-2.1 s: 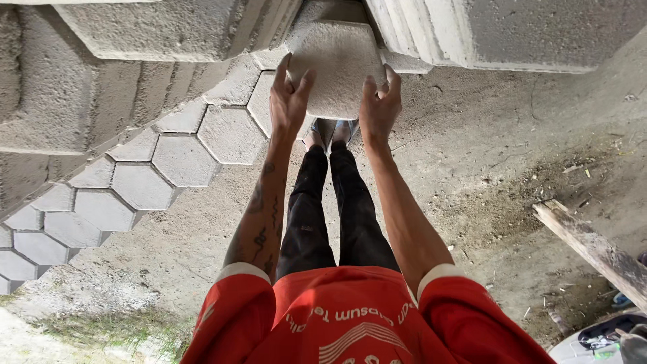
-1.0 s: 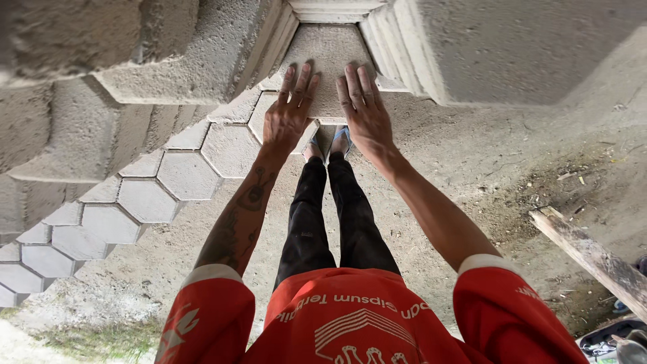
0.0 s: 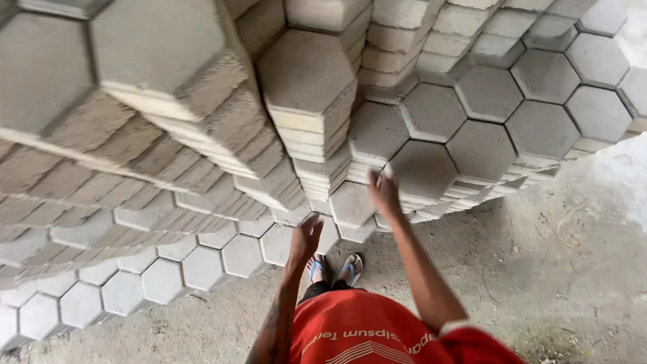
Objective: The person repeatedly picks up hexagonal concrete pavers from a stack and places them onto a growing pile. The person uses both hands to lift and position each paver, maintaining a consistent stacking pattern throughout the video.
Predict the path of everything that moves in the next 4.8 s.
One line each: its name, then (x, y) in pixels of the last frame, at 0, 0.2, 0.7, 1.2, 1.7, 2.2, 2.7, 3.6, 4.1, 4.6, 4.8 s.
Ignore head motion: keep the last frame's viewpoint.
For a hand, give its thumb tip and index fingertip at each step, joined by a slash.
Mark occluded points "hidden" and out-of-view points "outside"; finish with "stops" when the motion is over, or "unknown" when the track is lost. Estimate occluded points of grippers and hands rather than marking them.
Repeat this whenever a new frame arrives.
hexagonal concrete paver: (305, 71) (305, 71) (314, 101) (317, 97) (325, 121) (357, 227) (357, 218) (355, 209) (357, 198) stops
left hand: (322, 222)/(321, 214) (306, 170)/(300, 153) (295, 148)/(290, 145) (296, 150)/(282, 142) (301, 158)/(278, 138) (340, 228)/(322, 217) (348, 212)/(333, 206) (349, 223)/(352, 202) (351, 213)/(355, 192) (334, 218)/(330, 205) (327, 230)/(322, 224)
right hand: (367, 172)/(369, 187) (366, 71)/(360, 102) (352, 144)/(347, 156) (318, 71)/(320, 51) (356, 123)/(373, 100) (381, 228)/(392, 217) (371, 214)/(381, 210) (362, 227)/(363, 209) (364, 218)/(365, 196) (358, 214)/(365, 202) (362, 184)/(363, 185)

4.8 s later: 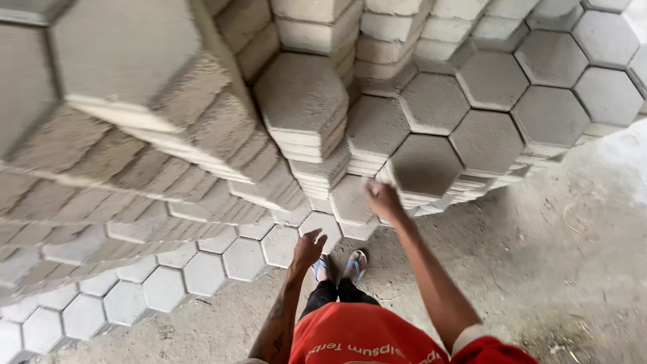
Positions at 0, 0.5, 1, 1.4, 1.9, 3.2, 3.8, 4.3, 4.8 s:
hexagonal concrete paver: (299, 92) (293, 115) (308, 155) (326, 195) (362, 232) (362, 182) (364, 176) (355, 195) (355, 195)
left hand: (328, 236)/(323, 230) (277, 185)/(273, 201) (288, 177)/(271, 161) (293, 201)/(283, 180) (345, 227)/(335, 224) (353, 219)/(350, 202) (348, 216)/(352, 194) (331, 220)/(325, 213) (287, 186)/(286, 178)
right hand: (363, 189)/(364, 189) (331, 121)/(342, 137) (350, 137)/(347, 139) (363, 189)/(370, 170) (380, 239)/(389, 237) (371, 225)/(369, 209) (366, 216)/(369, 201) (358, 188)/(360, 185) (327, 117)/(335, 119)

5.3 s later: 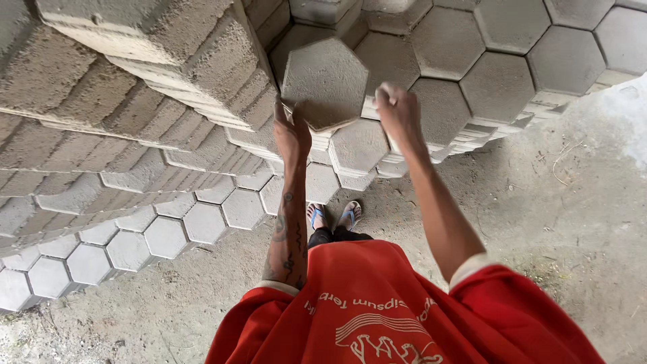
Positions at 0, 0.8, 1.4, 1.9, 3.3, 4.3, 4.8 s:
hexagonal concrete paver: (323, 83) (346, 165) (364, 161) (364, 153) (367, 143) stops
hexagonal concrete paver: (295, 40) (295, 40) (295, 40) (295, 40) (295, 40) (308, 91) (322, 94)
left hand: (296, 107)/(276, 94) (317, 179)/(306, 160) (347, 153)/(334, 148) (344, 197)/(355, 162) (352, 173)/(360, 153) (283, 148)/(276, 137) (303, 126)/(281, 111)
right hand: (379, 93)/(381, 89) (379, 174)/(385, 161) (385, 162)/(394, 160) (358, 193)/(374, 164) (371, 180)/(375, 155) (328, 123)/(328, 130) (347, 82)/(361, 68)

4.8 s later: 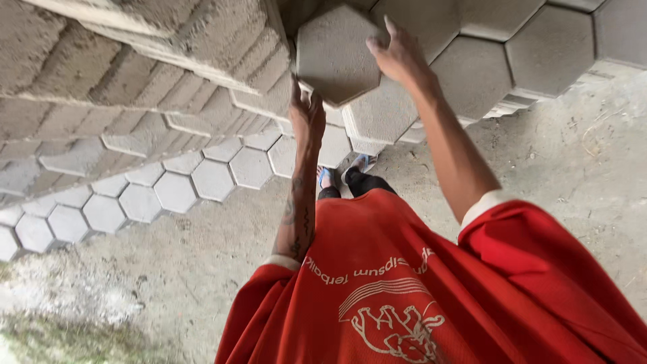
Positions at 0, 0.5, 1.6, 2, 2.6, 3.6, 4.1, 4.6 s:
hexagonal concrete paver: (339, 56) (348, 88) (396, 123) (396, 102) (387, 105) stops
left hand: (314, 94)/(289, 73) (319, 107)/(304, 78) (377, 163)/(390, 128) (382, 134)/(385, 106) (375, 128)/(374, 112) outside (7, 87)/(4, 69) (50, 114)/(41, 91)
right hand: (370, 40)/(389, 20) (397, 78)/(398, 91) (398, 166)/(411, 133) (401, 139)/(409, 111) (396, 139)/(410, 100) outside outside outside

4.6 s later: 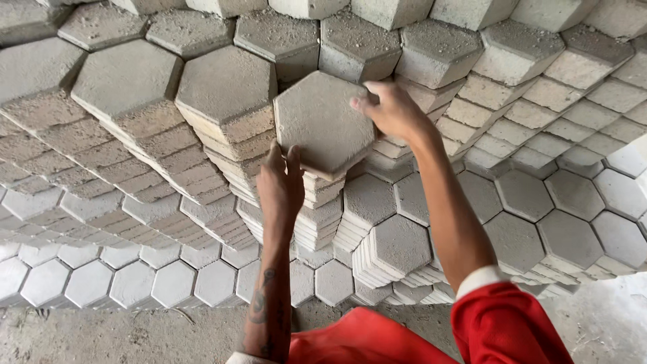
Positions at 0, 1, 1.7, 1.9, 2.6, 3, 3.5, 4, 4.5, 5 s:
hexagonal concrete paver: (323, 121) (316, 311) (335, 270) (336, 269) (339, 261) stops
hexagonal concrete paver: hidden hidden hidden hidden hidden hidden (321, 114) (323, 113) (326, 140) (335, 149)
left hand: (295, 148)/(280, 143) (299, 290)/(302, 285) (324, 261)/(323, 252) (325, 272)/(327, 253) (325, 260)/(337, 254) (316, 291)/(321, 275) (297, 250)/(298, 241) (288, 176)/(284, 156) (297, 164)/(280, 151) (293, 167)/(283, 146)
right hand: (356, 102)/(364, 88) (337, 308)/(345, 315) (343, 276)/(357, 274) (333, 274)/(351, 266) (343, 279)/(346, 262) (333, 289)/(341, 281) (330, 249)/(334, 252) (349, 126)/(348, 145) (357, 122)/(377, 115) (348, 142)/(370, 132)

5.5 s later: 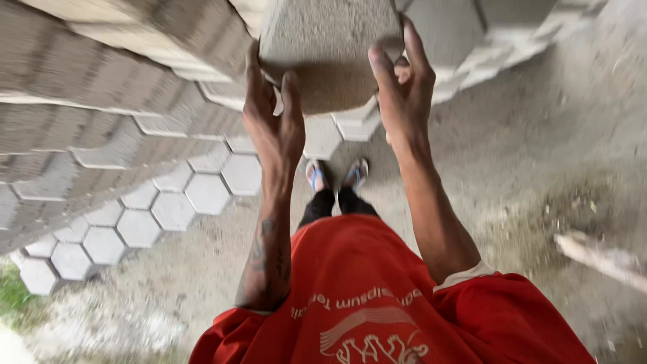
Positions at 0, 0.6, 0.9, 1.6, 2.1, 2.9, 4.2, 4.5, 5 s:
hexagonal concrete paver: (329, 51) (347, 132) (353, 98) (352, 92) (353, 74) (350, 81) stops
hexagonal concrete paver: outside outside outside outside outside outside outside outside (349, 125)
left hand: (286, 71)/(251, 34) (331, 129)/(321, 121) (338, 102)/(328, 90) (346, 116)/(350, 91) (347, 97)/(349, 77) (306, 133)/(306, 141) outside (247, 25)/outside (324, 146)/(315, 129)
right hand: (377, 42)/(398, 1) (362, 125)/(371, 121) (367, 96)/(375, 89) (359, 119)/(365, 93) (367, 96)/(366, 77) (360, 52)/(363, 52) outside outside (375, 135)/(381, 129)

